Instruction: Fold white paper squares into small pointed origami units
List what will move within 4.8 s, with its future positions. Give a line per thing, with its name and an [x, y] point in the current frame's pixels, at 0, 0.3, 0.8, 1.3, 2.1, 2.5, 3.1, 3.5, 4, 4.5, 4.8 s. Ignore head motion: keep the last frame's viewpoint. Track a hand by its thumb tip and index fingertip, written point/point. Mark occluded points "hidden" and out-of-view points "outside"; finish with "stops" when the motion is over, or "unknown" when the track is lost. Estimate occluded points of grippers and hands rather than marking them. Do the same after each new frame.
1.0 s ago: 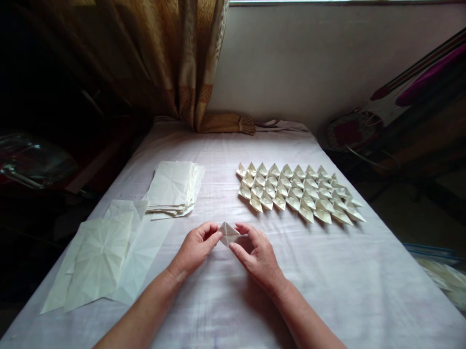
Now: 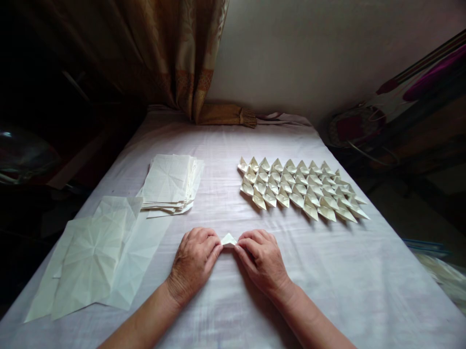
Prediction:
small folded white paper piece: [229, 239] [229, 240] [229, 240] [229, 240] [223, 241] [220, 240] [231, 241] [230, 241] [224, 226] [232, 235] [230, 227]
left hand: [219, 245]/[220, 247] [221, 240]/[219, 246] [221, 240]/[218, 245] [221, 240]/[218, 245] [214, 241]/[214, 235] [214, 240]/[214, 233] [223, 246]/[230, 241] [227, 245]/[231, 238] [220, 222]/[220, 226] [231, 242]/[230, 228] [225, 231]/[227, 231]
right hand: [237, 245]/[237, 250] [238, 241]/[239, 248] [238, 240]/[241, 246] [237, 239]/[237, 238] [228, 233]/[229, 228] [228, 235]/[230, 225] [239, 248]/[236, 242] [230, 247]/[231, 238] [232, 220]/[227, 219] [237, 218]/[228, 216] [237, 212]/[230, 211]

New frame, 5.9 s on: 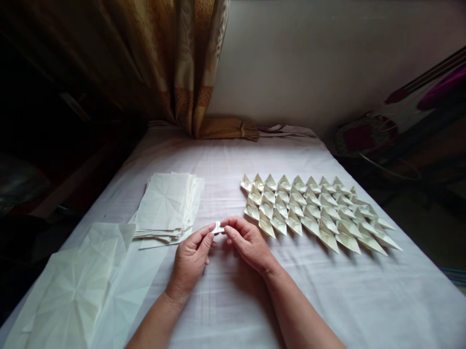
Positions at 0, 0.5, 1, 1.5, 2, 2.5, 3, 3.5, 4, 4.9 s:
small folded white paper piece: [218, 229] [214, 229] [211, 229] [211, 230] [213, 229] [211, 230] [206, 227] [212, 231] [216, 233] [216, 239]
left hand: [214, 234]/[215, 226] [211, 234]/[213, 224] [211, 235]/[210, 226] [209, 237]/[207, 226] [207, 233]/[209, 224] [206, 235]/[211, 224] [208, 231]/[212, 222] [216, 240]/[214, 221] [213, 236]/[216, 231] [220, 243]/[214, 239]
right hand: [225, 228]/[220, 229] [224, 231]/[218, 228] [221, 233]/[215, 225] [223, 235]/[214, 227] [223, 237]/[216, 228] [220, 236]/[210, 226] [216, 241]/[203, 224] [219, 233]/[215, 220] [215, 238]/[219, 237] [216, 240]/[219, 243]

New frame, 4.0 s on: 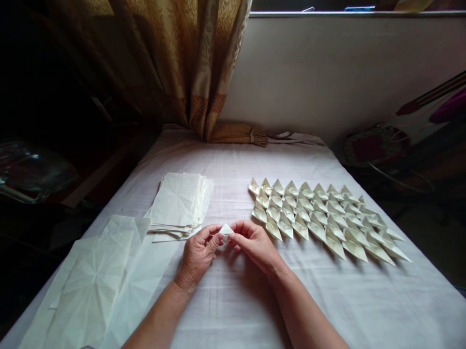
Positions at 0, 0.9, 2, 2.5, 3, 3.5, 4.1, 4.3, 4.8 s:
left hand: [223, 233]/[224, 230] [230, 240]/[223, 237] [222, 236]/[221, 239] [218, 234]/[221, 233] [224, 236]/[222, 233] [229, 237]/[226, 240] [230, 239]/[231, 243] [228, 240]/[229, 250] [229, 237]/[225, 243]
right hand: [226, 235]/[228, 235] [227, 236]/[229, 240] [226, 236]/[226, 240] [230, 231]/[227, 229] [229, 231]/[230, 219] [227, 230]/[225, 231] [230, 230]/[229, 240] [230, 232]/[232, 244] [231, 228]/[229, 239]

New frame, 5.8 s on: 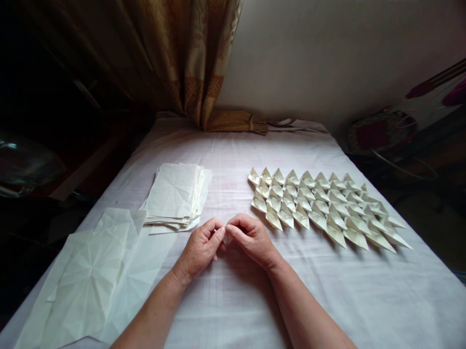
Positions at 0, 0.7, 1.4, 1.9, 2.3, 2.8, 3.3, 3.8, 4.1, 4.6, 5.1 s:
left hand: [228, 229]/[224, 239] [224, 226]/[221, 235] [220, 223]/[214, 234] [221, 226]/[217, 233] [220, 225]/[220, 232] [224, 232]/[225, 241] [222, 233]/[221, 244] [224, 230]/[221, 239] [226, 233]/[220, 243] [227, 231]/[222, 247] [225, 230]/[223, 243]
right hand: [228, 227]/[229, 235] [223, 229]/[229, 239] [218, 239]/[232, 254] [217, 236]/[228, 250] [225, 229]/[229, 244] [229, 232]/[232, 239] [227, 234]/[230, 241] [234, 222]/[236, 231] [232, 225]/[235, 236] [234, 221]/[236, 232] [228, 220]/[231, 233]

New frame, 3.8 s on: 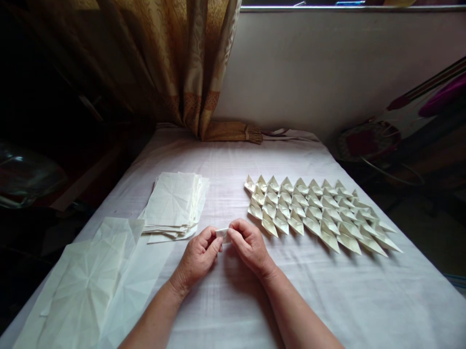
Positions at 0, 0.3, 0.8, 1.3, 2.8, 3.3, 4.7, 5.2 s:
left hand: [221, 239]/[218, 248] [223, 242]/[218, 251] [224, 240]/[219, 256] [222, 238]/[220, 252] [217, 232]/[215, 245] [221, 235]/[218, 240] stops
right hand: [231, 231]/[233, 240] [229, 234]/[232, 245] [231, 229]/[233, 241] [225, 228]/[228, 241] [226, 236]/[228, 245] [223, 237]/[224, 245] stops

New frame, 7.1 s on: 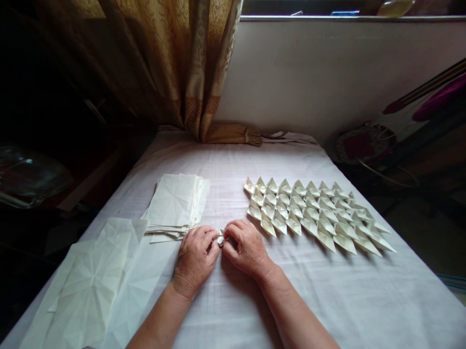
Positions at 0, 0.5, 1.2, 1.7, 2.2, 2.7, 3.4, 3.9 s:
small folded white paper piece: [221, 238] [219, 238] [222, 248] [228, 250] [223, 251] [224, 243] [219, 251] [218, 250]
left hand: [213, 241]/[219, 236] [211, 242]/[218, 238] [215, 260]/[225, 256] [218, 258]/[227, 251] [220, 259]/[224, 257] [220, 248]/[219, 251] [217, 249]/[216, 251] [217, 246]/[213, 248]
right hand: [228, 241]/[226, 242] [222, 243]/[221, 242] [228, 246]/[230, 254] [237, 254]/[228, 249] [232, 257]/[224, 254] [226, 247]/[229, 251] [225, 248]/[229, 254] [222, 244]/[230, 249]

